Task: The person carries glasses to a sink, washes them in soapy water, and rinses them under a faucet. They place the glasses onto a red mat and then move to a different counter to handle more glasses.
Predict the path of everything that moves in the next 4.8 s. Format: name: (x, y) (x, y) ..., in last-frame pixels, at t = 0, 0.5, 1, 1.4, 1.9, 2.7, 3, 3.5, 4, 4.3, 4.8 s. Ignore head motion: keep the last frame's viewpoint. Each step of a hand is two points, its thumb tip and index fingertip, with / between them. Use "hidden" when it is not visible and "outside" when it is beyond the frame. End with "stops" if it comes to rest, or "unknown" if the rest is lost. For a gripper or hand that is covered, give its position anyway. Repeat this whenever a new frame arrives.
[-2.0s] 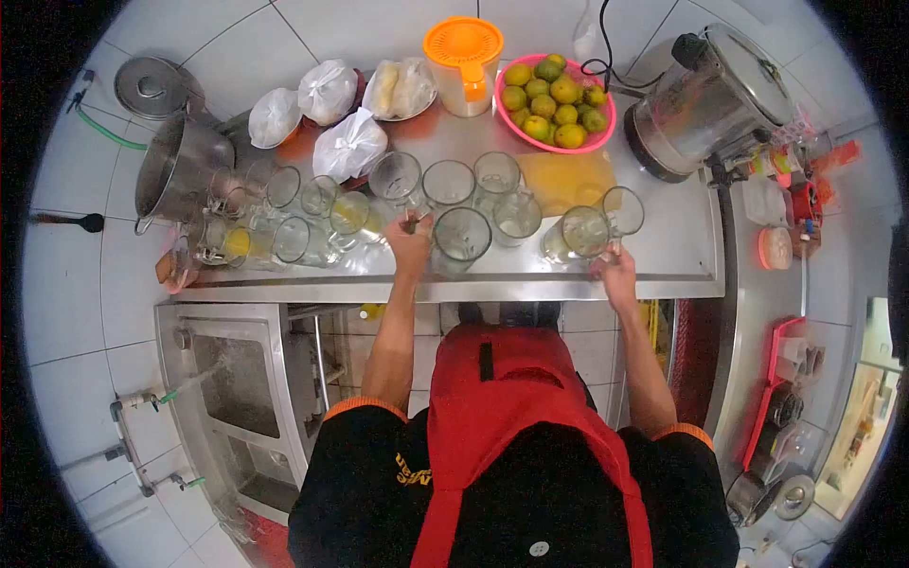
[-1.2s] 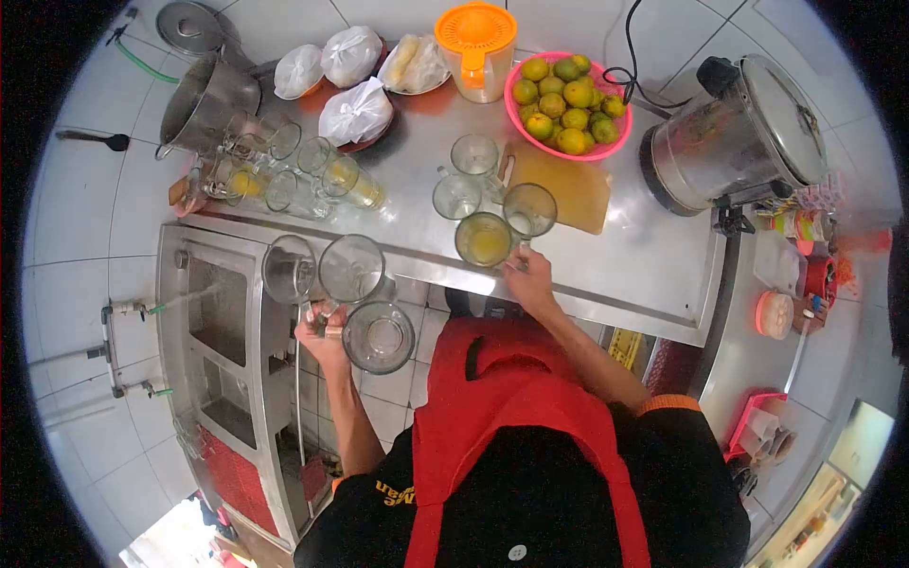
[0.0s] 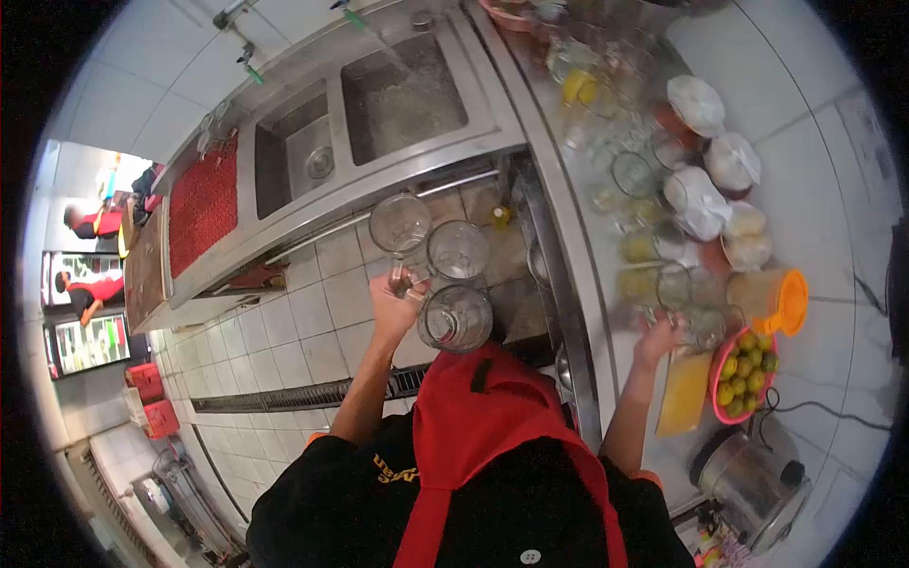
bunch of three glass mugs: (438, 264) (382, 149) (322, 160) (288, 202) (317, 118) (335, 90) (341, 78) (371, 48) (358, 57) (346, 81) (342, 76)
green and brown sponge: outside outside outside (518, 6) (517, 12) (522, 20) (521, 19) outside (372, 58) (370, 80) (382, 37)
left hand: (421, 279)/(414, 283) (370, 159)/(360, 169) (317, 166)/(303, 172) (288, 202)/(278, 215) (313, 122)/(304, 127) (326, 95)/(317, 99) (332, 83)/(323, 86) (354, 54)/(351, 58) (356, 53)/(350, 52) (349, 74)/(349, 72) (339, 78)/(337, 79)
right hand: (661, 308)/(674, 306) (582, 320)/(598, 307) outside (499, 1)/outside outside outside outside outside (368, 53)/(361, 55) (361, 75)/(354, 74) (368, 18)/(366, 20)

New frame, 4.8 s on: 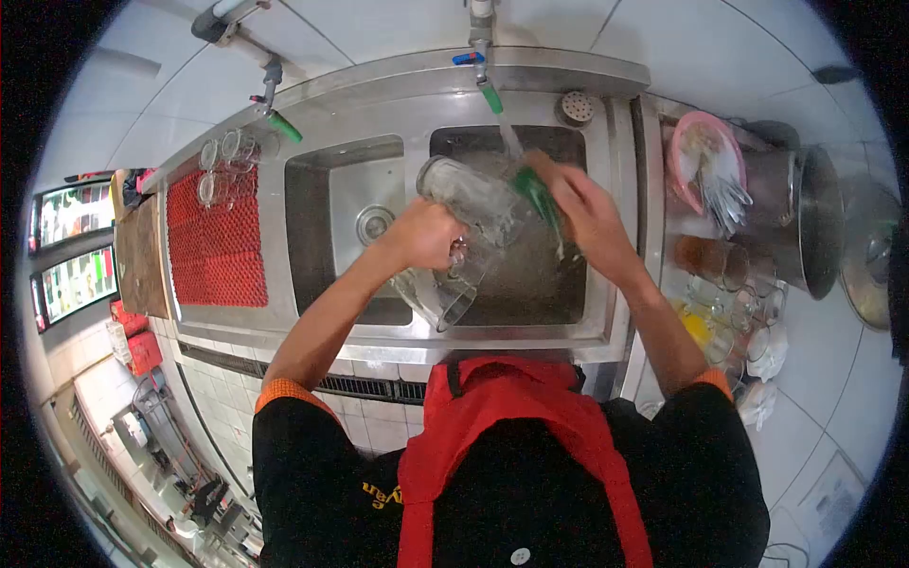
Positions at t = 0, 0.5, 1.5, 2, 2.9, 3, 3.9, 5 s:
bunch of three glass mugs: (457, 241) (487, 259) (461, 229) (493, 220) (502, 238) (492, 250) (487, 261) (516, 219)
green and brown sponge: (540, 192) (480, 156) (502, 242) (553, 248) (548, 196) (531, 215) (550, 182) (693, 151)
left hand: (453, 248)/(447, 241) (482, 258)/(475, 248) (457, 232)/(450, 224) (485, 195)/(469, 219) (475, 226)/(462, 235) (473, 233)/(457, 237) (466, 258)/(454, 255) (492, 229)/(491, 228)
right hand: (545, 184)/(533, 164) (477, 180)/(471, 165) (509, 221)/(488, 228) (506, 251)/(519, 235) (585, 142)/(533, 142) (522, 236)/(499, 205) (555, 190)/(537, 191) (686, 132)/(702, 135)

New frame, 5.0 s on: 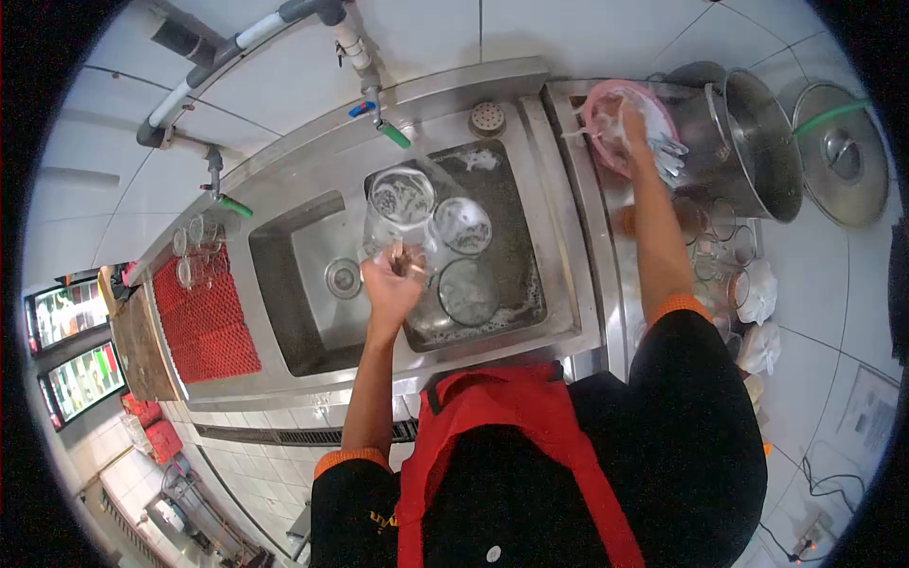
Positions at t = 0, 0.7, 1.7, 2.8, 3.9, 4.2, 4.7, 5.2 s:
bunch of three glass mugs: (438, 239) (431, 225) (403, 285) (430, 268) (451, 260) (442, 247) (451, 247) (457, 247)
green and brown sponge: (614, 121) (430, 293) (434, 220) (492, 190) (625, 121) stops
left hand: (417, 253)/(417, 253) (430, 237)/(419, 229) (419, 266)/(428, 262) (414, 249)/(415, 252) (465, 261)/(463, 247) (461, 258)/(460, 243) (462, 247)/(466, 229) (459, 247)/(460, 238)
right hand: (599, 105)/(618, 102) (430, 290)/(423, 286) (414, 247)/(411, 220) (490, 184)/(494, 168) (614, 103)/(635, 97) (490, 82)/(498, 63) (361, 107)/(367, 107) (491, 205)/(483, 206)

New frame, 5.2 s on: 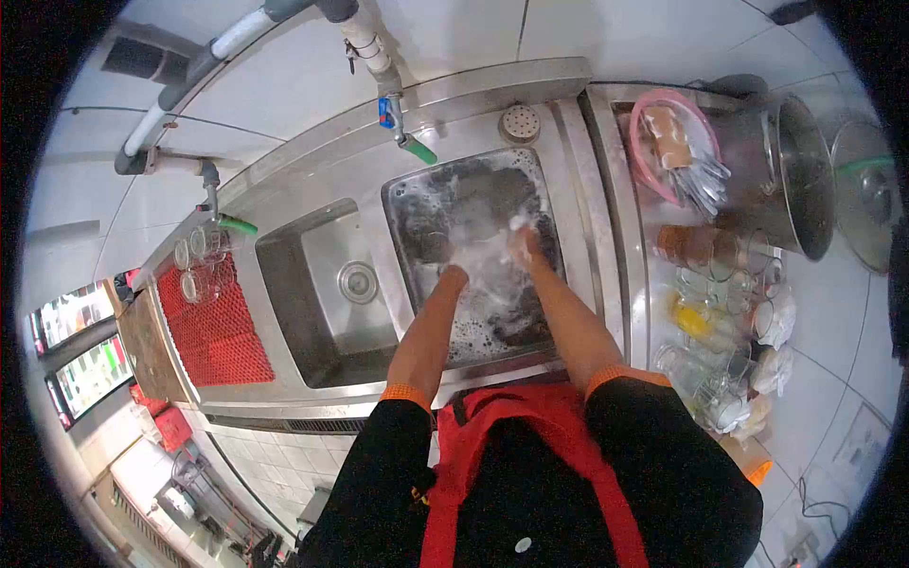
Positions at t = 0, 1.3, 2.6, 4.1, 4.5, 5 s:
bunch of three glass mugs: (480, 256) (416, 321) (359, 288) (343, 286) (329, 299) (284, 305)
left hand: (483, 256)/(483, 245) (402, 326)/(413, 308) (357, 287)/(355, 272) (344, 303)/(351, 291) (344, 310)/(347, 298) (320, 330)/(317, 323)
right hand: (517, 212)/(508, 212) (447, 311)/(457, 275) (377, 289)/(381, 271) (344, 316)/(372, 285) (351, 326)/(369, 312) (328, 351)/(336, 348)

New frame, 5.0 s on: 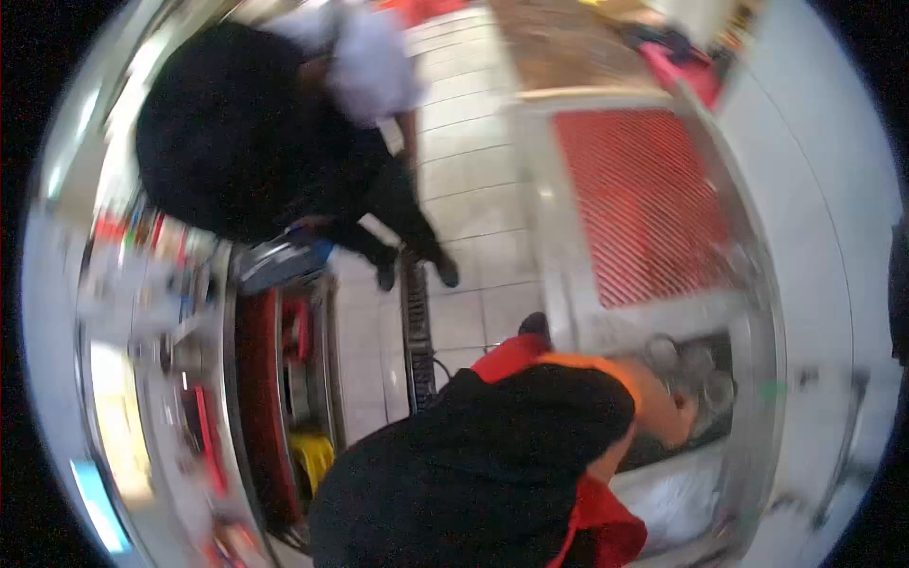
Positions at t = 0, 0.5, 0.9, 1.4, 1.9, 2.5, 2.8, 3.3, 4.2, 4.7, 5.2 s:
bunch of three glass mugs: (692, 375) (679, 289) (651, 226) (654, 220) (655, 221) (630, 208) (635, 210) (630, 198) hidden hidden hidden
clear glass mug: hidden hidden hidden hidden hidden hidden hidden (614, 178) (640, 162) (649, 162) (649, 150)
clear glass mug: hidden hidden hidden hidden hidden hidden hidden (661, 193) (678, 194) (687, 195) (661, 203)
left hand: (664, 411)/(665, 402) (647, 316)/(647, 308) (626, 269)/(630, 260) (627, 242)/(633, 238) (628, 237)/(633, 231) (348, 313)/(325, 307) (331, 324)/(332, 328) (594, 211)/(578, 190) (624, 174)/(631, 177) (639, 183)/(644, 184) (640, 154)/(643, 157)
right hand: (638, 404)/(627, 398) (647, 325)/(645, 324) (607, 329)/(605, 330) (603, 318)/(603, 318) (638, 278)/(648, 273) (639, 241)/(642, 210) (646, 244)/(646, 208) (655, 199)/(664, 166) (646, 193)/(662, 176) (650, 204)/(683, 185) (429, 403)/(431, 408)

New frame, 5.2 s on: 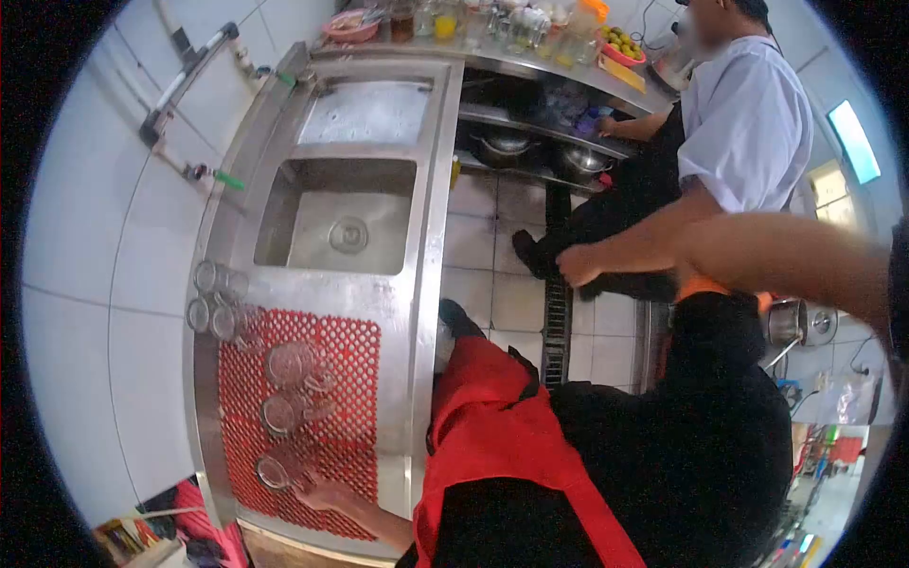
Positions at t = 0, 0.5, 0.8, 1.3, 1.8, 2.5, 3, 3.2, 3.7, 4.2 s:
clear glass mug: (278, 471) (261, 492) (235, 497) (222, 511) stops
clear glass mug: (286, 413) (286, 413) (286, 413) (289, 416) (223, 483) (216, 488) stops
red perforated mat: (303, 419) (303, 419) (303, 419) (303, 419) (303, 419) (303, 419) (303, 419) (297, 425) (292, 431) (285, 447)
left hand: (290, 471)/(286, 467) (279, 495)/(277, 490) (260, 494)/(254, 497) (236, 522)/(235, 520) (239, 523)/(239, 523) (257, 535)/(260, 534) (270, 496)/(264, 513) (266, 492)/(259, 507) (264, 489)/(258, 505) (252, 514)/(245, 488)
right hand: (564, 272)/(563, 268) (504, 153)/(590, 111) (345, 260)/(329, 211) (289, 422)/(261, 440) (227, 492)/(200, 481) (225, 496)/(192, 471) (279, 295)/(285, 291) (267, 318)/(272, 311) (278, 307)/(288, 296) (237, 322)/(206, 315)

